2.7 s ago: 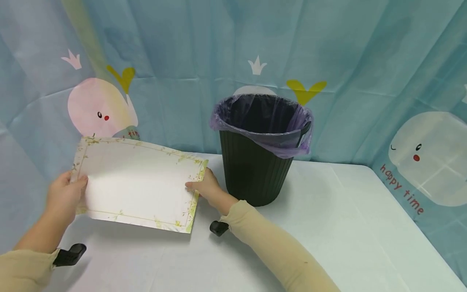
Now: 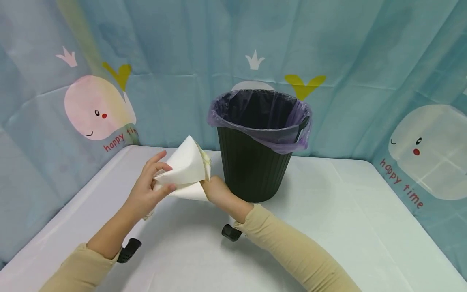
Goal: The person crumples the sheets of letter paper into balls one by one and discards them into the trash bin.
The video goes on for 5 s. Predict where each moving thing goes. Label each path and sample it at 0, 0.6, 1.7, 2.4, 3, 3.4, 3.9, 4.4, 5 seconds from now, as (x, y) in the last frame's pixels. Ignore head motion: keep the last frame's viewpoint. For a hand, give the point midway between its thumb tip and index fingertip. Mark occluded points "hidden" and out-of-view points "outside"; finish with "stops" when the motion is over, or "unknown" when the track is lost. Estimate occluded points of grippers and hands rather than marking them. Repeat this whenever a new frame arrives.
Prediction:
white letter paper with green floral border: (182, 170) (178, 180) (188, 181) (193, 180) (198, 180) (196, 183) (196, 179) (194, 179) (196, 175)
left hand: (169, 176) (164, 169) (174, 174) (185, 174) (184, 170) (187, 180) (187, 179) (189, 184) (189, 175)
right hand: (196, 186) (184, 185) (192, 167) (187, 167) (190, 167) (190, 176) (192, 178) (189, 171) (194, 173)

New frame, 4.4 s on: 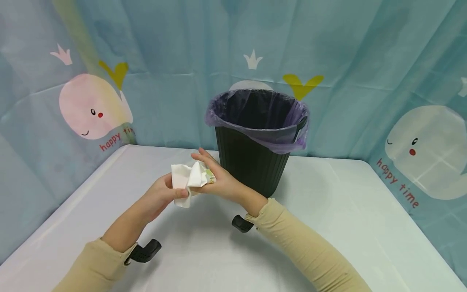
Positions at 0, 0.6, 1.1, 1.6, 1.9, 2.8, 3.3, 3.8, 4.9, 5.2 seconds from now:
white letter paper with green floral border: (191, 179) (194, 175) (192, 177) (197, 178) (196, 178) (200, 164) (205, 171) (208, 169) (210, 188) (218, 182)
left hand: (187, 184) (186, 175) (182, 159) (188, 164) (187, 168) (185, 155) (187, 162) (191, 163) (199, 173) (207, 182)
right hand: (187, 172) (192, 173) (182, 171) (184, 177) (183, 176) (198, 164) (199, 166) (200, 165) (212, 188) (219, 187)

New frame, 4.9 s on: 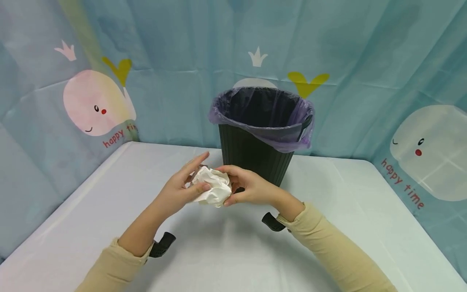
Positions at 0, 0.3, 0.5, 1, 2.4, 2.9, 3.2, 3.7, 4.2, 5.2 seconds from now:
white letter paper with green floral border: (213, 186) (221, 180) (223, 183) (221, 186) (234, 193) (231, 187) (225, 175) (216, 178) (223, 177) (224, 184)
left hand: (203, 171) (211, 180) (213, 183) (210, 189) (220, 196) (215, 191) (213, 181) (205, 178) (211, 183) (213, 189)
right hand: (216, 186) (222, 186) (224, 187) (219, 190) (226, 198) (221, 191) (218, 180) (220, 174) (224, 172) (221, 186)

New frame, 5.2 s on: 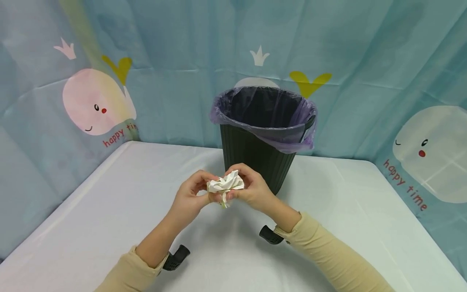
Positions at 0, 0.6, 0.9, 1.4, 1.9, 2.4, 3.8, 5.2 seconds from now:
white letter paper with green floral border: (225, 185) (223, 180) (225, 173) (219, 176) (226, 180) (226, 183) (220, 180) (225, 179)
left hand: (215, 190) (207, 180) (208, 171) (208, 170) (217, 181) (215, 186) (212, 179) (212, 180)
right hand: (223, 187) (221, 179) (225, 175) (222, 183) (220, 186) (218, 190) (219, 180) (220, 178)

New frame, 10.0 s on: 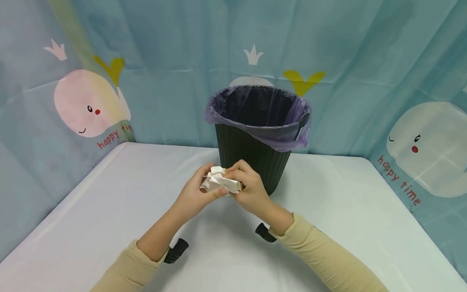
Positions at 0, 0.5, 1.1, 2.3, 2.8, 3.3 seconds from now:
white letter paper with green floral border: (222, 181) (226, 181) (221, 181) (228, 184) (227, 182) (250, 149)
left hand: (215, 176) (218, 179) (212, 182) (217, 183) (214, 185) (198, 176)
right hand: (217, 185) (221, 180) (219, 189) (224, 188) (223, 186) (252, 149)

